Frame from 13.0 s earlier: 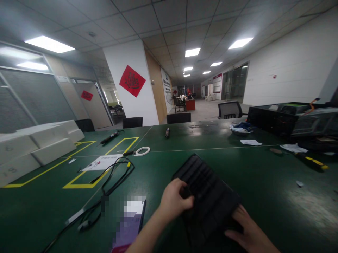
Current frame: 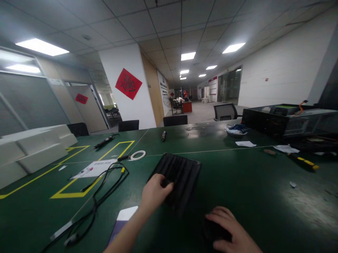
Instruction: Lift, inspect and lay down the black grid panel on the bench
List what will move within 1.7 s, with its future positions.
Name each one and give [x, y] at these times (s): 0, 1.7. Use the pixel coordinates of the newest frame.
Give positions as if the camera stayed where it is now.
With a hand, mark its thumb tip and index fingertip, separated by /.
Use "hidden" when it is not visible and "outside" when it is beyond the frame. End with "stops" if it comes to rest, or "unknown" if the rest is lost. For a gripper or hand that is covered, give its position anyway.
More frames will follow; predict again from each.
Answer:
black grid panel: [176, 181] [149, 177]
small black handheld device: [217, 231] [254, 196]
left hand: [170, 184]/[165, 183] [133, 172]/[135, 175]
right hand: [214, 247]/[205, 217] [250, 199]/[246, 186]

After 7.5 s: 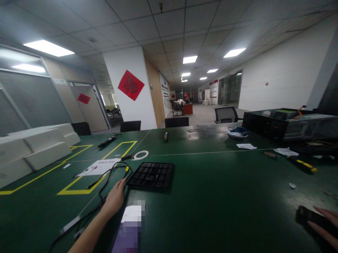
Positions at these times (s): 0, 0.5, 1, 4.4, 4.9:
black grid panel: [152, 176] [152, 176] [154, 175] [217, 213] [218, 213]
small black handheld device: [232, 204] [239, 196] [215, 218] hidden hidden
left hand: [119, 194]/[126, 179] [124, 184]/[126, 186] [155, 176]/[152, 177] [193, 225]/[202, 222] [197, 220]/[197, 211]

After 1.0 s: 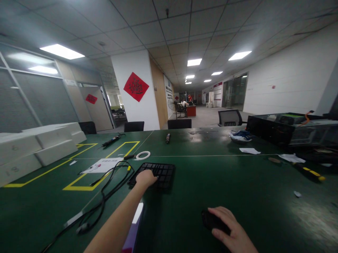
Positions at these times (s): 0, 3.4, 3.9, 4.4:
black grid panel: [155, 176] [217, 217] [217, 217] [203, 205]
left hand: [156, 177]/[153, 177] [192, 227]/[201, 225] [196, 223]/[196, 213] [187, 207]/[184, 199]

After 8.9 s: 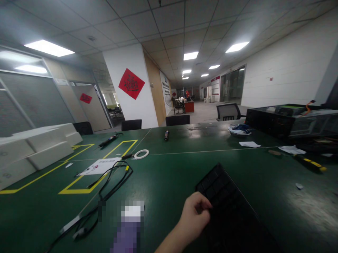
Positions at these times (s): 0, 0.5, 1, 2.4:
black grid panel: [232, 212] [232, 210] [159, 169] [149, 173]
left hand: [207, 214]/[211, 211] [220, 235]/[216, 210] [159, 172]/[153, 175] [120, 199]/[120, 202]

